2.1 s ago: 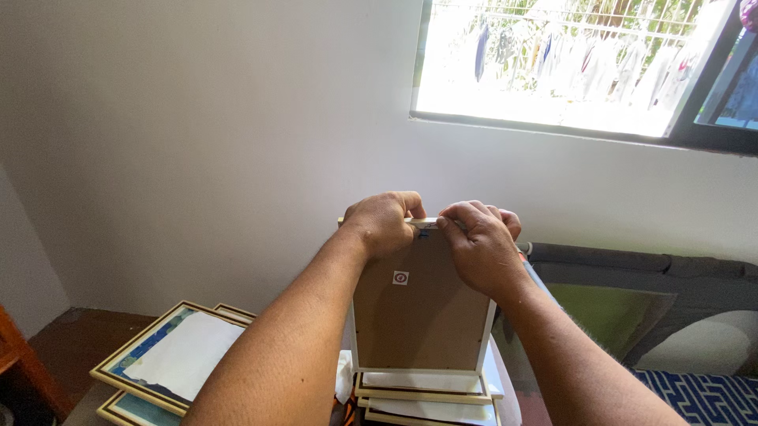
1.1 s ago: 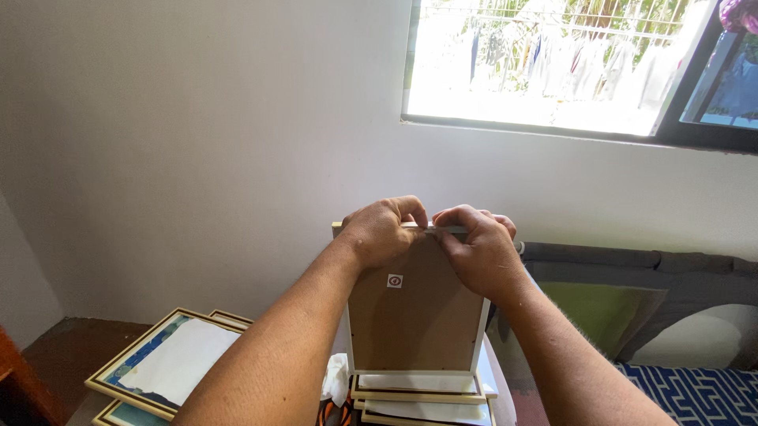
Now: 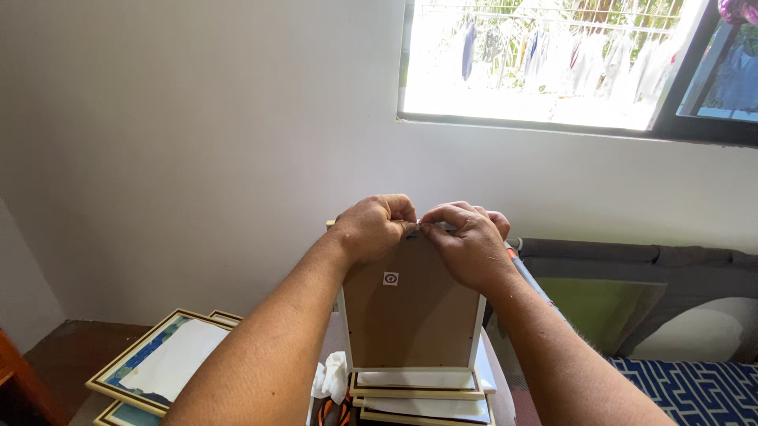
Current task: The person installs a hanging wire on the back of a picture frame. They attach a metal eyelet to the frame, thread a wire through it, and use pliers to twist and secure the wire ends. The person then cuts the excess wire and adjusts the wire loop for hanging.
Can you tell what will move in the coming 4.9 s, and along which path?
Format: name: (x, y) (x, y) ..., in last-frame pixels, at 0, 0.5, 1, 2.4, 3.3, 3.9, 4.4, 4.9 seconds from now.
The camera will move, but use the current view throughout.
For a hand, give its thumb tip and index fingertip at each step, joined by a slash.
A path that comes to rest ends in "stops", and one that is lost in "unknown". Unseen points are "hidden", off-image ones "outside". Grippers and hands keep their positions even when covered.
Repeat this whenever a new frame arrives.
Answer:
left hand: (414, 228)/(414, 230) (415, 230)/(414, 231) (412, 229)/(414, 229) (386, 242)/(409, 231) (389, 242)/(409, 232) (388, 240)/(409, 230) (396, 217)/(397, 214) (423, 242)/(428, 259)
right hand: (427, 228)/(423, 225) (429, 229)/(426, 227) (427, 230)/(423, 224) (428, 252)/(429, 248) (426, 241)/(426, 242) (428, 229)/(425, 238) (423, 242)/(424, 244) (430, 258)/(416, 250)

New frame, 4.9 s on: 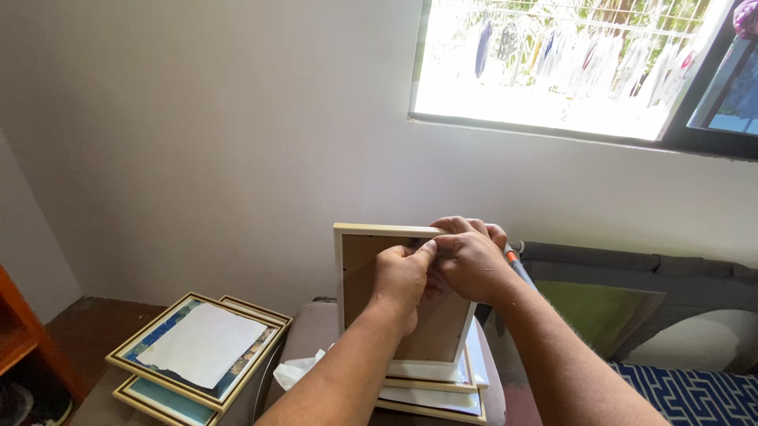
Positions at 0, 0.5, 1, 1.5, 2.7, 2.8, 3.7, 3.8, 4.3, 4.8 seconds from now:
left hand: (432, 242)/(436, 258) (427, 248)/(431, 257) (406, 262)/(414, 266) (425, 267)/(409, 254) (422, 269)/(404, 260) (417, 271)/(404, 258) (417, 263)/(401, 257) (413, 276)/(401, 265) (402, 265)/(410, 276) (420, 263)/(403, 251)
right hand: (438, 257)/(425, 249) (432, 250)/(435, 245) (432, 255)/(440, 245) stops

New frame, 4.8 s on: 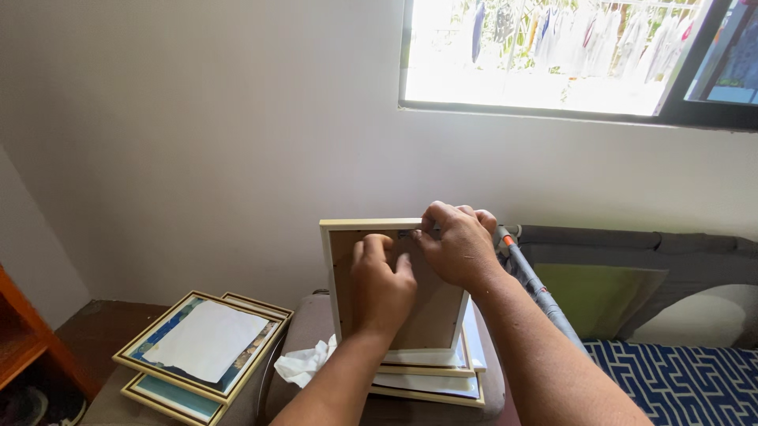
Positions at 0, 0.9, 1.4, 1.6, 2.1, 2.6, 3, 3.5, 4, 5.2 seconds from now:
left hand: (406, 251)/(389, 240) (401, 254)/(403, 254) (402, 257)/(395, 258) (394, 248)/(395, 253) (406, 262)/(388, 244) (388, 248)/(396, 254) (402, 254)/(391, 246) (407, 268)/(390, 251) (393, 246)/(392, 248) (391, 250)/(393, 257)

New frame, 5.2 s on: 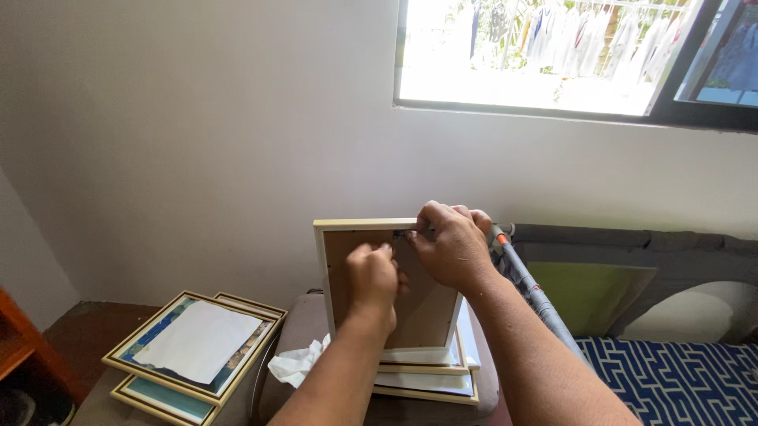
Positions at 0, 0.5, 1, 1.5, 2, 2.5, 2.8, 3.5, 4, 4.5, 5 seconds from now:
left hand: (387, 248)/(390, 254) (404, 261)/(393, 245) (387, 252)/(392, 255) (402, 266)/(385, 247) (395, 246)/(391, 260) (381, 245)/(401, 256) (387, 243)/(392, 251) (395, 257)/(392, 261) (398, 246)/(401, 255) (398, 238)/(403, 247) (396, 243)/(406, 245)

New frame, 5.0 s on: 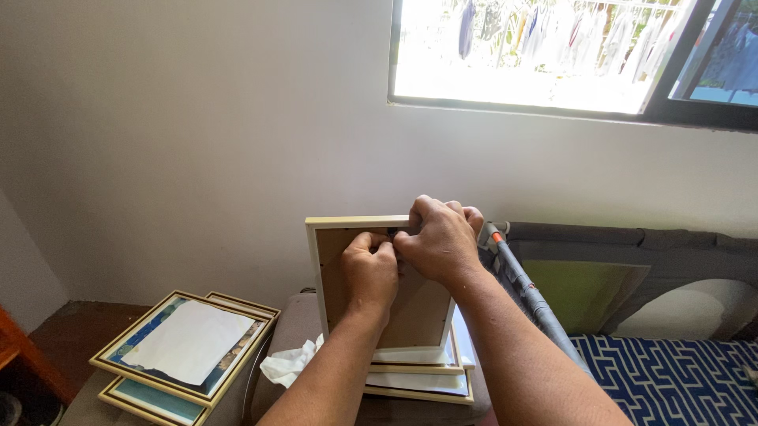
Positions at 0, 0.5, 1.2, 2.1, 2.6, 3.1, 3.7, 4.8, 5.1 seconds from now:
gold-edged picture frame with brown backing: (387, 290) (385, 290) (384, 291) (433, 256) (415, 303) (411, 320) stops
small twisted piece of metal wire: (390, 239) (389, 238) hidden hidden hidden hidden (359, 332) (379, 340) (407, 393)
left hand: (388, 242)/(398, 244) (386, 238)/(387, 242) (384, 279)/(389, 280) (367, 228)/(370, 235) (351, 308)/(353, 316) (347, 320)/(352, 327) (355, 332)/(359, 333) (363, 347)/(374, 348) (391, 399)/(409, 400)
right hand: (402, 238)/(415, 230) (400, 238)/(413, 228) (403, 236)/(410, 225) (451, 247)/(453, 258) (431, 346)/(433, 342) (396, 342)/(405, 330) (371, 327)/(364, 328) (392, 339)/(382, 320) (412, 403)/(406, 388)

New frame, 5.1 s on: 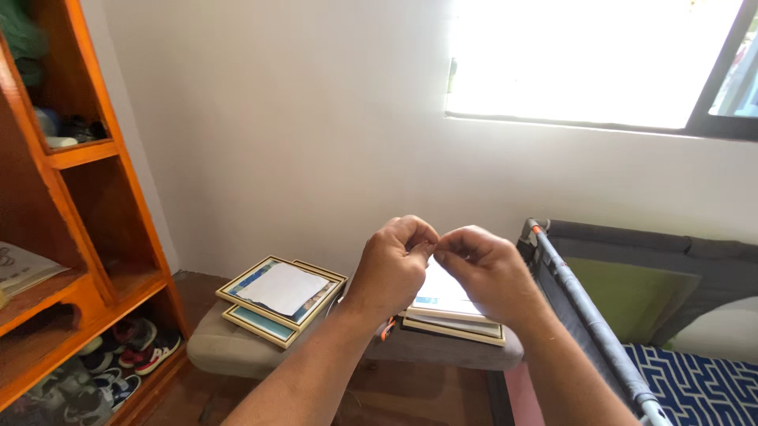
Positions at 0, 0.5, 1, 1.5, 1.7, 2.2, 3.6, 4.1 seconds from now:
small twisted piece of metal wire: (435, 246) (439, 225) (439, 233) (440, 235) (444, 235) (448, 228) (452, 223) (446, 227)
left hand: (425, 243)/(435, 246) (428, 226)/(433, 218) (432, 232)/(437, 239) (433, 230)/(440, 238) (432, 225)/(432, 232) (437, 214)/(443, 224) (441, 216)/(448, 223) (433, 221)/(440, 229)
right hand: (437, 254)/(434, 250) (448, 234)/(441, 233) (447, 240)/(443, 241) (455, 239)/(446, 238) (461, 235)/(452, 234) (460, 245)/(453, 231) (469, 227)/(460, 222) (457, 238)/(454, 225)

